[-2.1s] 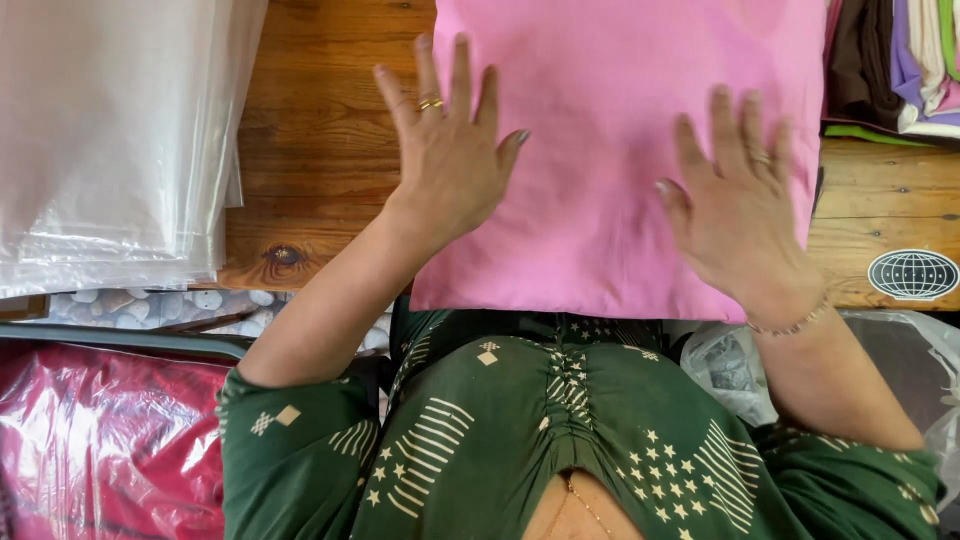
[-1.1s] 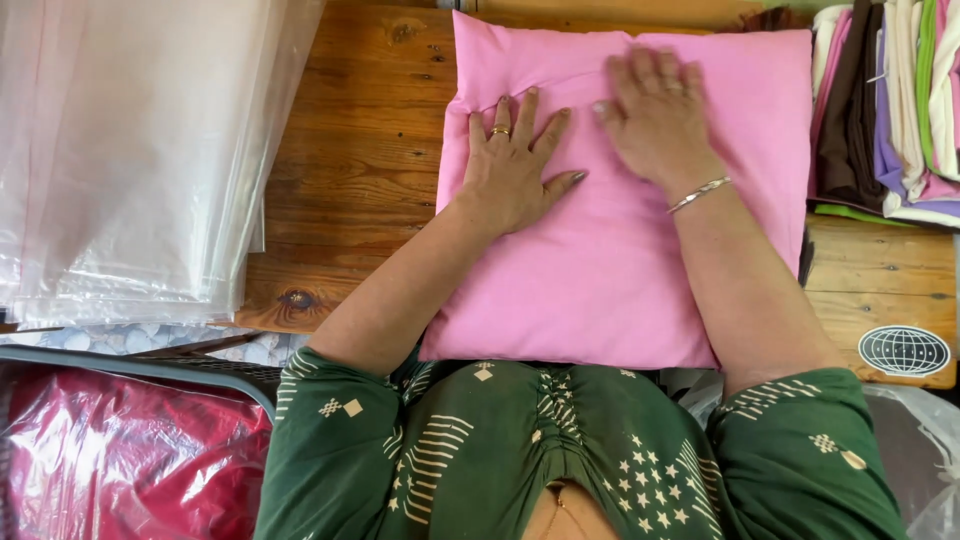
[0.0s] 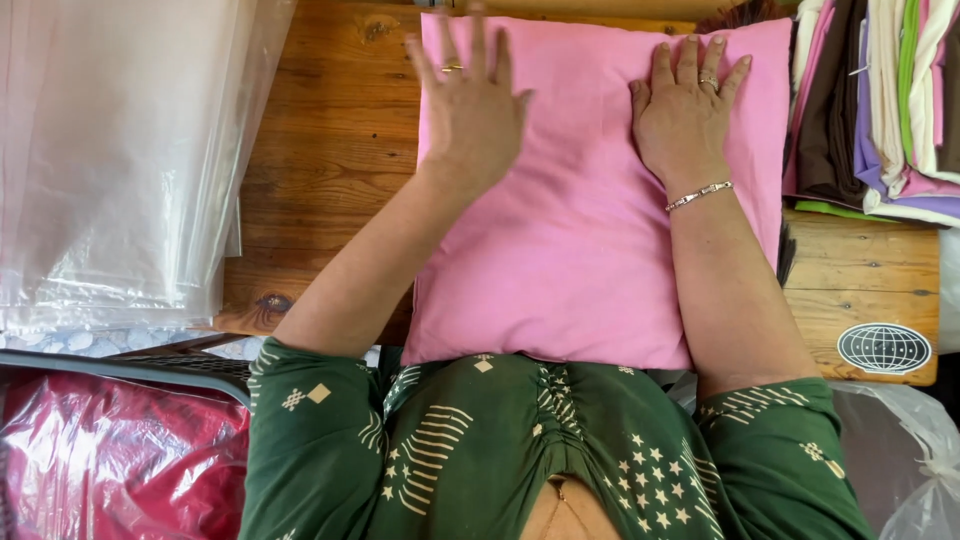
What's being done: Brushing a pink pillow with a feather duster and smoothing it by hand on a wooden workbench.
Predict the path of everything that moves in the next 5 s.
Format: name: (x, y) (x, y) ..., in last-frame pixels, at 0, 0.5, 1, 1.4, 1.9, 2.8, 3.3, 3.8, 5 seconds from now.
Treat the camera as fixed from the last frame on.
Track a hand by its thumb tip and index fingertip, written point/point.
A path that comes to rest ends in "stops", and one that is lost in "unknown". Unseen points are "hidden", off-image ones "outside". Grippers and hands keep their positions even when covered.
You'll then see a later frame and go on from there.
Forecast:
pink pillow: (600, 189) (600, 189) (598, 182) (605, 185) (605, 185) (605, 185) (616, 174) (617, 147) (588, 178)
left hand: (539, 98)/(511, 38) (533, 101)/(435, 52) (493, 72)/(479, 1) (576, 160)/(561, 91) (568, 166)/(569, 93) (573, 170)/(565, 104) (584, 161)/(526, 72) (607, 203)/(588, 111) (580, 232)/(540, 144)
right hand: (636, 81)/(663, 43) (637, 77)/(664, 40) (668, 77)/(677, 61) (595, 101)/(612, 53) (519, 157)/(519, 101) (560, 123)/(568, 73) (699, 48)/(699, 48) unknown

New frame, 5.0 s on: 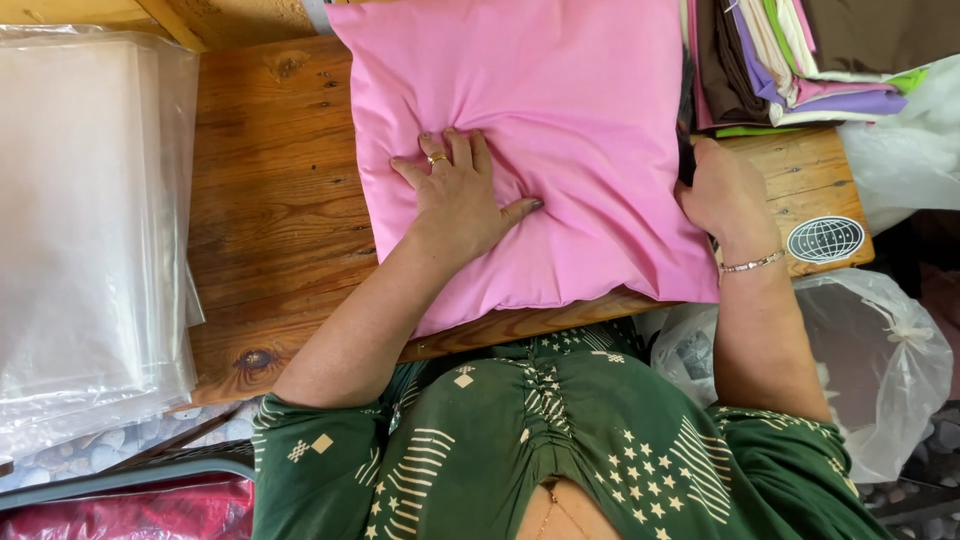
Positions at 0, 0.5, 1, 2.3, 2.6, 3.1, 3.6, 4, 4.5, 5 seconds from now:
pink pillow: (528, 153) (524, 144) (533, 154) (550, 146) (550, 147) (552, 145) (547, 142) (529, 162) (519, 200) (523, 196)
dark feather duster: (690, 83) (866, 103) (697, 79) (613, 114) (579, 153) (480, 131) (477, 131) (640, 87) (478, 240) (628, 70)
left hand: (535, 206)/(474, 135) (552, 187)/(502, 115) (556, 190)/(516, 119) (526, 170)/(477, 80) (528, 181)/(488, 88) (549, 183)/(516, 122) (557, 189)/(518, 134) (546, 215)/(506, 155) (601, 293)/(615, 222) (590, 272)/(574, 177)
right hand: (678, 178)/(700, 161) (830, 158)/(877, 122) (725, 166)/(729, 152) (664, 224)/(654, 191) (657, 215)/(643, 193) (572, 142)/(553, 136) (578, 178)/(558, 161) (690, 167)/(692, 138) (601, 243)/(572, 232) (688, 142)/(677, 114)

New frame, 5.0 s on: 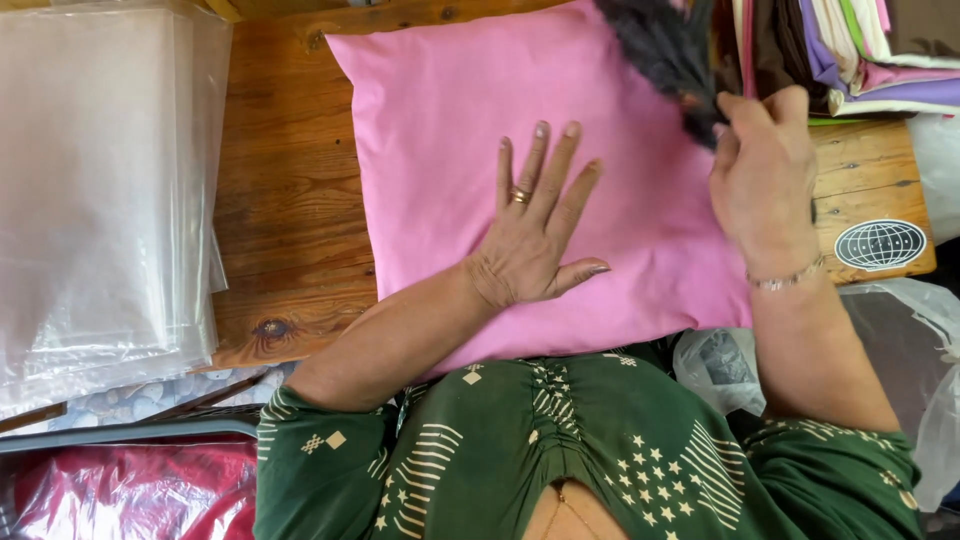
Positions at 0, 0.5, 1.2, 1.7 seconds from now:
pink pillow: (543, 183) (541, 179) (529, 184) (475, 189)
dark feather duster: (667, 52) (713, 66) (731, 116) (731, 116)
left hand: (609, 267)/(599, 166) (586, 225)/(554, 145) (574, 221)/(548, 142) (519, 209)/(482, 127)
right hand: (729, 133)/(719, 102) (748, 147)/(750, 128) (609, 225)/(637, 160) (623, 167)/(630, 144)

